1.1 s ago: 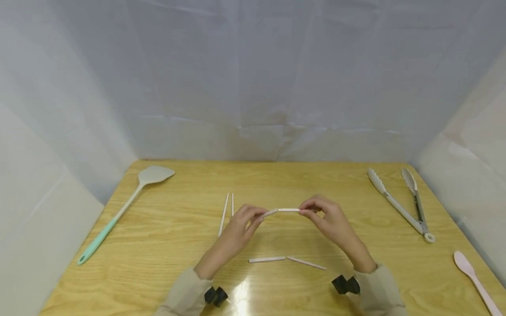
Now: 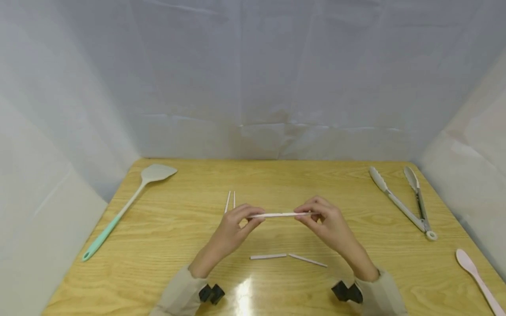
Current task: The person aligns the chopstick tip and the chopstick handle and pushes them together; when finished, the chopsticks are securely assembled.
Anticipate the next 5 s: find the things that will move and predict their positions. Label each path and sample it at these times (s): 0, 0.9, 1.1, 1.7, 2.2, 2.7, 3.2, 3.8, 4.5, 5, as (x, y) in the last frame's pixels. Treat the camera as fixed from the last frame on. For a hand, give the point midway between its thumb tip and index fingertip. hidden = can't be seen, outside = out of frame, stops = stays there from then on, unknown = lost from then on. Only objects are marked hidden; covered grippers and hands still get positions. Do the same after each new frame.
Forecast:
white chopstick handle: (263, 215) (262, 222) (262, 224) (263, 224) (261, 217) (263, 217) (263, 228) (264, 228) stops
white chopstick tip: (296, 214) (294, 221) (293, 222) (293, 221) (291, 215) (295, 206) (291, 203) (287, 202) (283, 204) (275, 203)
left hand: (258, 215) (257, 223) (257, 223) (258, 223) (256, 217) (254, 217) (260, 227) (259, 228) (258, 237) (261, 240)
right hand: (288, 214) (286, 221) (286, 223) (286, 222) (283, 215) (294, 204) (289, 193) (284, 195) (278, 197) (269, 194)

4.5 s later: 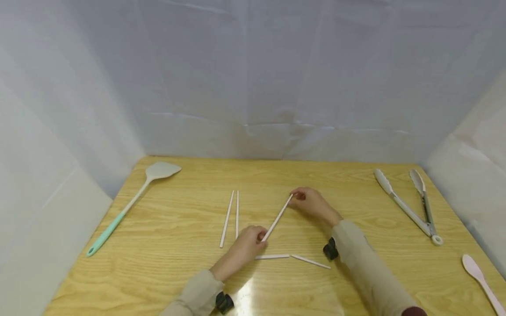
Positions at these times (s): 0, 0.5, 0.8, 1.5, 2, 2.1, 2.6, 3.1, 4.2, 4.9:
white chopstick tip: (286, 205) (278, 203) (276, 203) stops
left hand: (261, 237) (264, 240) (264, 243) (264, 235) (264, 232) (265, 232) (264, 230) (262, 233) (262, 252) (264, 252)
right hand: (282, 197) (272, 194) (269, 194) (268, 195) (269, 195) (269, 195) (269, 195) (277, 199) (302, 253) (303, 255)

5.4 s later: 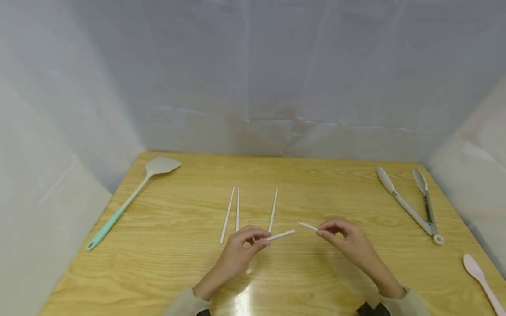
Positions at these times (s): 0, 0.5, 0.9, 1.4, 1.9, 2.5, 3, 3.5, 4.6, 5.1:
white chopstick handle: (277, 236) (279, 231) (278, 231) (276, 230) (276, 230) (275, 230) (274, 231) (275, 229) (280, 232) (291, 239)
white chopstick tip: (315, 229) (314, 232) (314, 233) (313, 233) (316, 227) (313, 229) (312, 232) (312, 231) (315, 207) (305, 205)
left hand: (264, 236) (264, 232) (265, 229) (266, 229) (268, 229) (266, 229) (269, 230) (270, 229) (274, 231) (284, 243)
right hand: (309, 230) (308, 232) (309, 234) (308, 234) (308, 228) (303, 228) (299, 231) (299, 230) (309, 201) (298, 196)

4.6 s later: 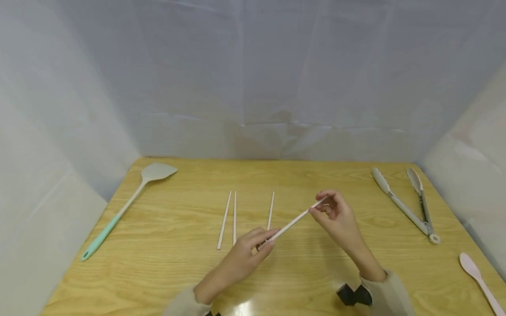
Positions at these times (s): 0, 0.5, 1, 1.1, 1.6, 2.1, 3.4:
white chopstick handle: (277, 235) (288, 242) (285, 241) (284, 241) (283, 242) (284, 246) (284, 235)
white chopstick tip: (311, 209) (302, 208) (290, 208) (289, 208) (284, 210) (282, 215) (280, 207)
left hand: (271, 235) (282, 246) (279, 248) (279, 248) (278, 250) (279, 246) (279, 238)
right hand: (305, 203) (295, 199) (283, 198) (282, 198) (276, 202) (274, 205) (272, 196)

